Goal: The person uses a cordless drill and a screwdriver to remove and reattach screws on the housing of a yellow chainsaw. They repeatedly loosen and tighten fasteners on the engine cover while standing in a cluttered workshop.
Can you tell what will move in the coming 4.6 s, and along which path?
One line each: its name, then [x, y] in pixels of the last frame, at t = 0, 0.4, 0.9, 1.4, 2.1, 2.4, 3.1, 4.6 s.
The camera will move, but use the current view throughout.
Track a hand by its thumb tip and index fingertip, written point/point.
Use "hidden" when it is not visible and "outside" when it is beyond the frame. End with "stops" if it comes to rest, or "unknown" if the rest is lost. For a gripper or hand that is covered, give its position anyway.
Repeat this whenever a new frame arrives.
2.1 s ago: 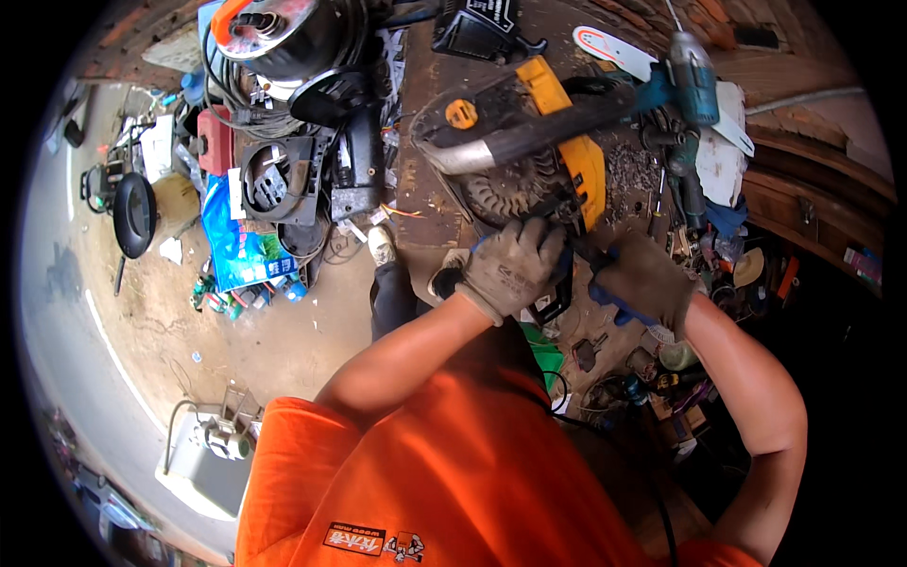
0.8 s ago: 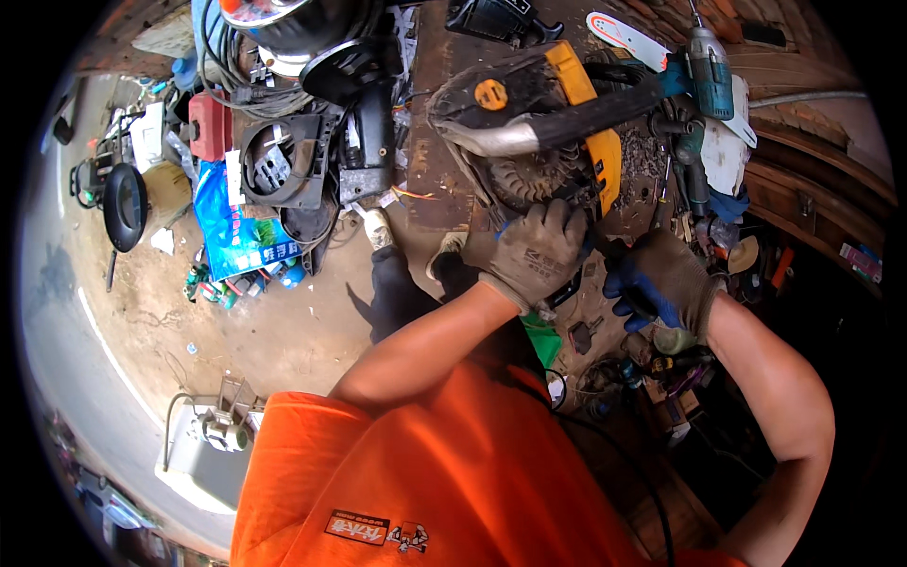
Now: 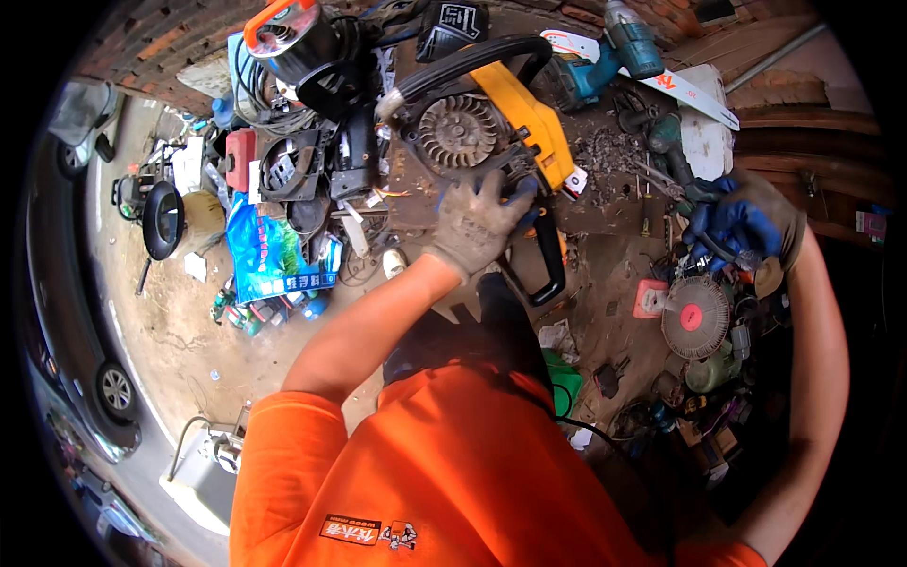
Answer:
yellow and black handled screwdriver: [645, 213] [645, 213] [645, 213] hidden hidden hidden [685, 254] [569, 237]
blue-handled pliers: [683, 198] [659, 215] [647, 195] hidden hidden hidden [664, 203] [664, 203]
left hand: [510, 210]/[526, 193] [487, 228]/[498, 193] [621, 211]/[620, 200] [610, 188]/[603, 185] [598, 201]/[588, 181] [573, 251]/[564, 237] [497, 247]/[491, 224] [537, 245]/[520, 223]
right hand: [711, 208]/[698, 220] [664, 226]/[667, 218] [657, 216]/[665, 204] [615, 216]/[630, 189] [584, 204]/[583, 149] [601, 202]/[598, 147] [707, 280]/[710, 254] [555, 244]/[550, 220]

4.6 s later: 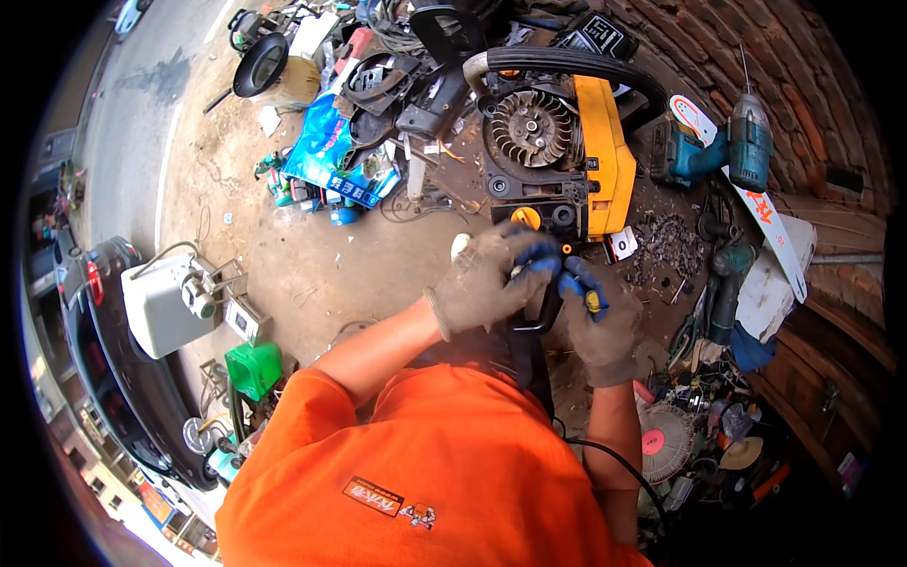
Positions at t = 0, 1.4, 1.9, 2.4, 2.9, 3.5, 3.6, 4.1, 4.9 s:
yellow and black handled screwdriver: [578, 288] [526, 320] [667, 242] [609, 183] [528, 178] [465, 182] [462, 180] [469, 217] [470, 227]
small metal screw: hidden hidden hidden hidden [673, 170] [671, 340] [669, 342] [628, 325] [605, 166]
left hand: [546, 277]/[545, 247] [588, 89]/[633, 45] [492, 225]/[492, 198] [494, 214]/[500, 183] [561, 205]/[561, 144] [496, 197]/[491, 168] [497, 195]/[491, 167] [482, 235]/[481, 211] [488, 254]/[488, 227]
right hand: [565, 288]/[575, 263] [517, 312]/[528, 314] [789, 248]/[749, 244] [653, 137]/[618, 152] [724, 162]/[664, 130] [694, 336]/[677, 341] [692, 337]/[674, 342] [645, 330]/[639, 313] [610, 179]/[618, 162]

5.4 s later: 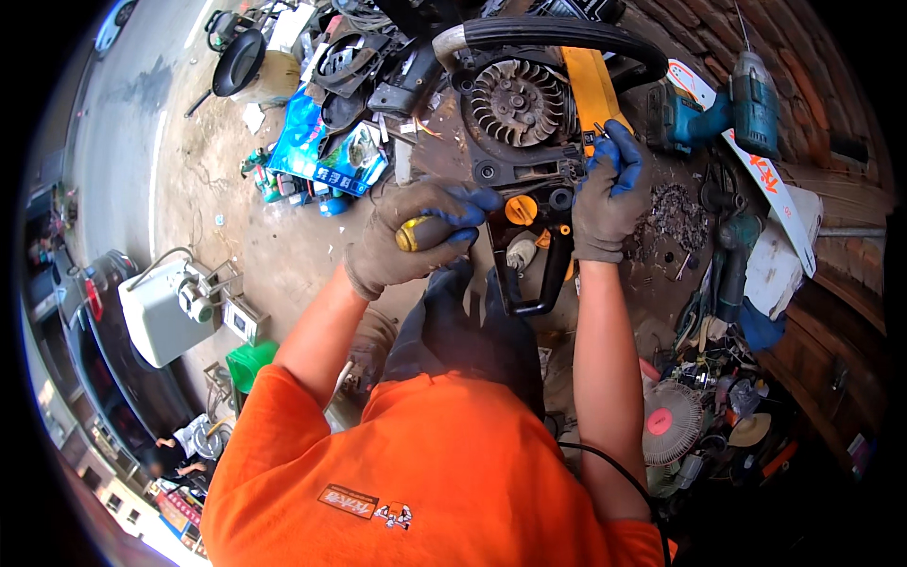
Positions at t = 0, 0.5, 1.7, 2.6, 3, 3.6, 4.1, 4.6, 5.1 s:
yellow and black handled screwdriver: [453, 223] [481, 196] [503, 188] [497, 162] [491, 174] [484, 190] [496, 200] [501, 197] [505, 192]
left hand: [468, 243]/[469, 222] [454, 231]/[457, 195] [511, 243]/[471, 150] [473, 205]/[471, 183] [492, 200]/[469, 178] [478, 218]/[462, 202] [481, 229]/[461, 213] [486, 223]/[467, 211] [475, 227]/[473, 212]
right hand: [606, 149]/[615, 129] [599, 149]/[612, 130] [602, 153]/[609, 135] [586, 121]/[584, 104] [600, 118]/[597, 99] [592, 131]/[586, 116] [609, 207]/[598, 182] [585, 206]/[570, 160] [578, 199]/[559, 145]

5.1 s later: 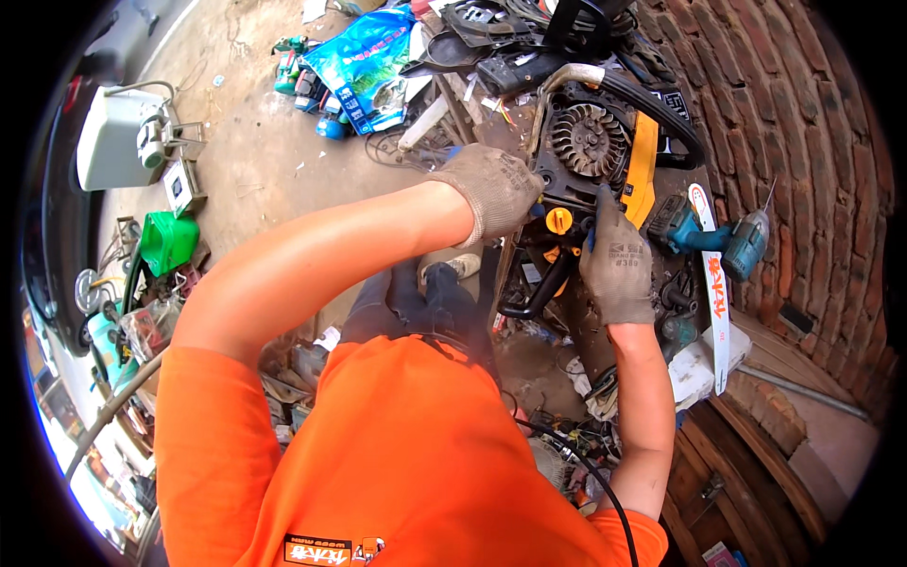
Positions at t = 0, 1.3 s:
yellow and black handled screwdriver: [553, 197] [461, 166]
left hand: [516, 208]/[514, 197] [459, 187]/[450, 198]
right hand: [595, 234]/[606, 189] [609, 345]/[619, 344]

